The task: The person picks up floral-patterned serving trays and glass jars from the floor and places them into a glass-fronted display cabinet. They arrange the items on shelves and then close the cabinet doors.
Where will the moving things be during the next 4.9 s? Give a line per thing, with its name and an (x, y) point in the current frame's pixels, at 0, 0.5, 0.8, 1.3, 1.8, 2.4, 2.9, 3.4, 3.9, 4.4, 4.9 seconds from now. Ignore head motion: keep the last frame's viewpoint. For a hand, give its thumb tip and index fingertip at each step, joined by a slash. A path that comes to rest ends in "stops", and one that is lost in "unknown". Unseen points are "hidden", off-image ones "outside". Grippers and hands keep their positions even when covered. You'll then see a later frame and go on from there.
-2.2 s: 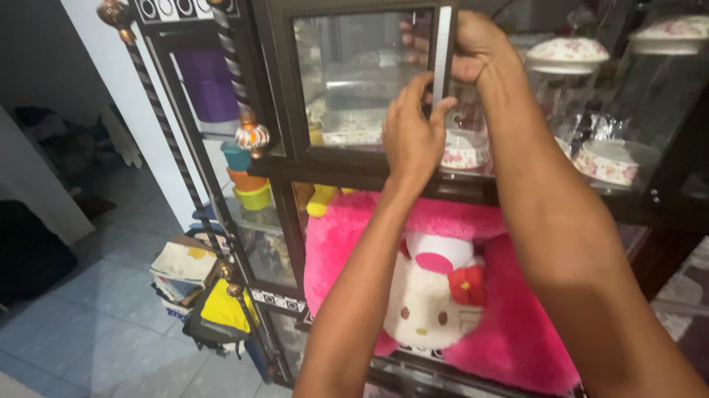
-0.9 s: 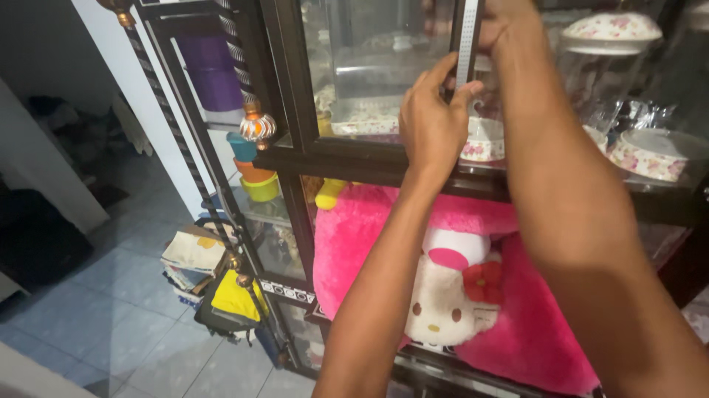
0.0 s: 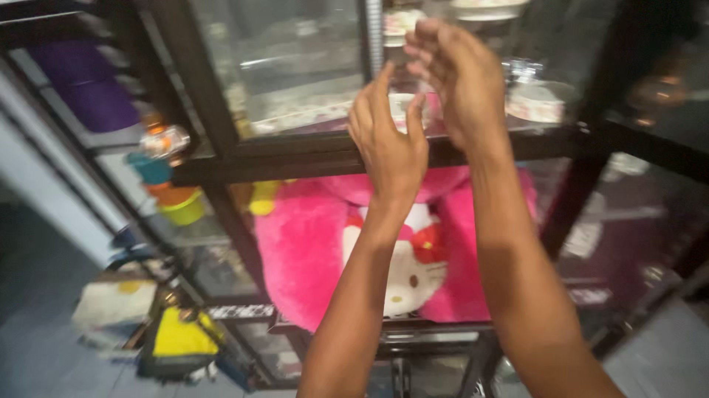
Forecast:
dark-framed glass cabinet door with lock: (659, 61) (659, 61) (659, 61) (678, 58) (503, 53) (489, 44) (494, 62) (481, 82) (479, 80) (473, 78) (471, 86)
left hand: (420, 97)/(388, 68) (647, 148)/(644, 110) outside (699, 168)/(678, 109) (406, 135)/(410, 106) (386, 120)/(365, 112) (385, 123)/(369, 122) (389, 126)/(369, 125) (387, 126)/(368, 124) (385, 128)/(366, 128) (377, 134)/(359, 128)
right hand: (449, 35)/(427, 26) outside outside outside (425, 150)/(444, 117) (387, 118)/(395, 108) (397, 102)/(402, 124) (395, 121)/(401, 118) (390, 121)/(396, 110) (391, 127)/(390, 106) (386, 108)/(406, 116)

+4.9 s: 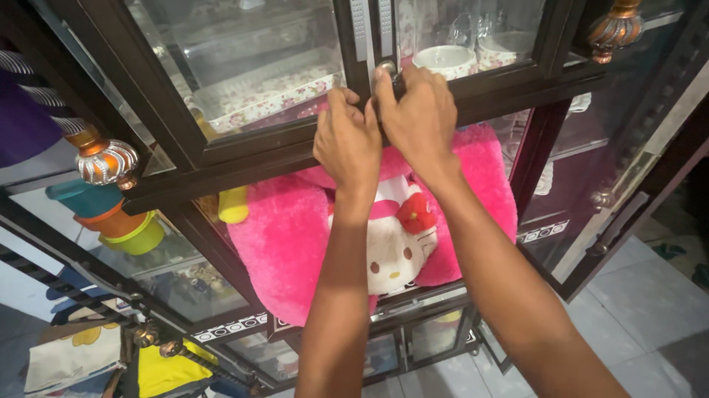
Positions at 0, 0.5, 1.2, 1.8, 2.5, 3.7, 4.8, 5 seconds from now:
tall narrow glass cabinet door: (637, 155) (637, 155) (637, 155) (637, 155) (637, 155) (637, 155) (689, 135) (663, 136)
left hand: (371, 102)/(353, 97) (373, 99)/(353, 95) (375, 96)/(349, 98) (376, 99)/(354, 100) (376, 100)/(355, 99) (400, 126)/(386, 112) (683, 189)/(676, 179) (669, 183)/(662, 167)
right hand: (380, 72)/(400, 78) (377, 83)/(400, 74) (394, 87)/(386, 74) (396, 92)/(388, 71) (393, 95)/(393, 65) (405, 107)/(427, 94) (673, 225)/(680, 188) (673, 212)/(686, 178)

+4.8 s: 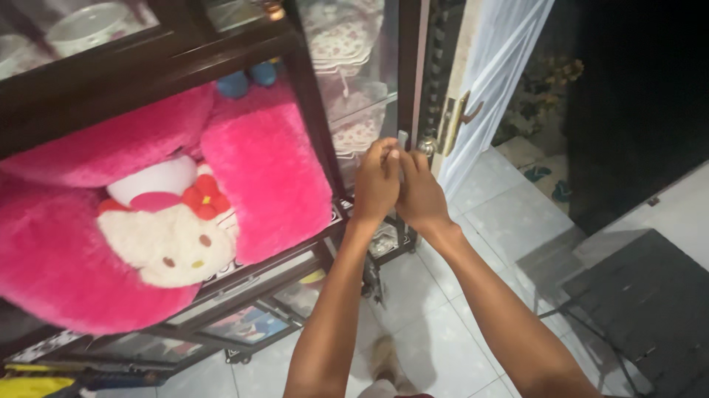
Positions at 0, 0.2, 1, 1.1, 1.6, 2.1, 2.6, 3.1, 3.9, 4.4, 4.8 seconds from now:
tall narrow glass cabinet door: (401, 94) (396, 92) (376, 92) (370, 92) (350, 112) (350, 114) (349, 118) (344, 125) (370, 179) stops
small glass cabinet door: (374, 276) (374, 276) hidden hidden hidden hidden hidden hidden (366, 270) (378, 256) (379, 244)
left hand: (393, 151)/(394, 140) (400, 142)/(397, 126) (418, 95)/(416, 87) (416, 94)/(412, 88) (403, 97)/(404, 89) (407, 100)/(409, 92) (409, 97)/(410, 89) (417, 106)/(406, 94) (397, 285)/(381, 278) (421, 255)/(401, 246) (416, 238)/(407, 231)
right hand: (397, 184)/(396, 150) (402, 171)/(405, 137) (431, 133)/(428, 129) (425, 127)/(422, 127) (405, 122)/(395, 129) (409, 119)/(410, 130) (411, 118)/(412, 129) (414, 124)/(411, 137) (411, 282)/(404, 279) (423, 251)/(416, 252) (426, 224)/(418, 223)

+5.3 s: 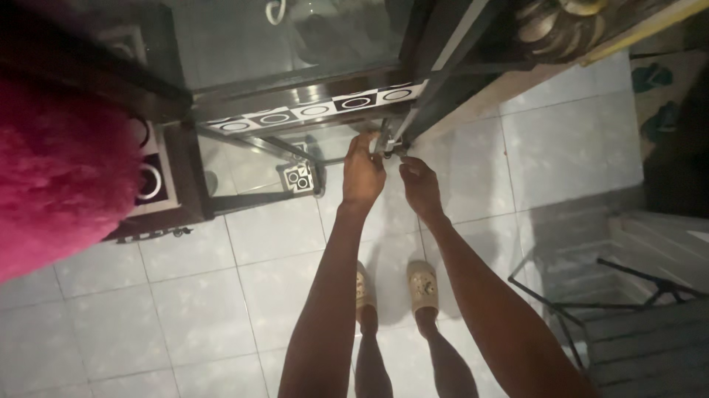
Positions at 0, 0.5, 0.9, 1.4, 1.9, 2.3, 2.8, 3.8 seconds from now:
small glass cabinet door: (338, 138) (335, 126) (336, 116) (325, 120) (334, 118) (336, 126) stops
left hand: (378, 155)/(377, 131) (385, 155)/(385, 122) (395, 149)/(388, 115) (401, 139)/(381, 114) (397, 145)/(385, 119) (404, 170)/(381, 156) (380, 269)/(373, 254) (334, 390)/(313, 353)
right hand: (403, 167)/(404, 158) (390, 167)/(387, 152) (395, 142)/(389, 135) (376, 147)/(366, 139) (382, 151)/(388, 138) (405, 165)/(403, 155) (401, 264)/(390, 247) outside

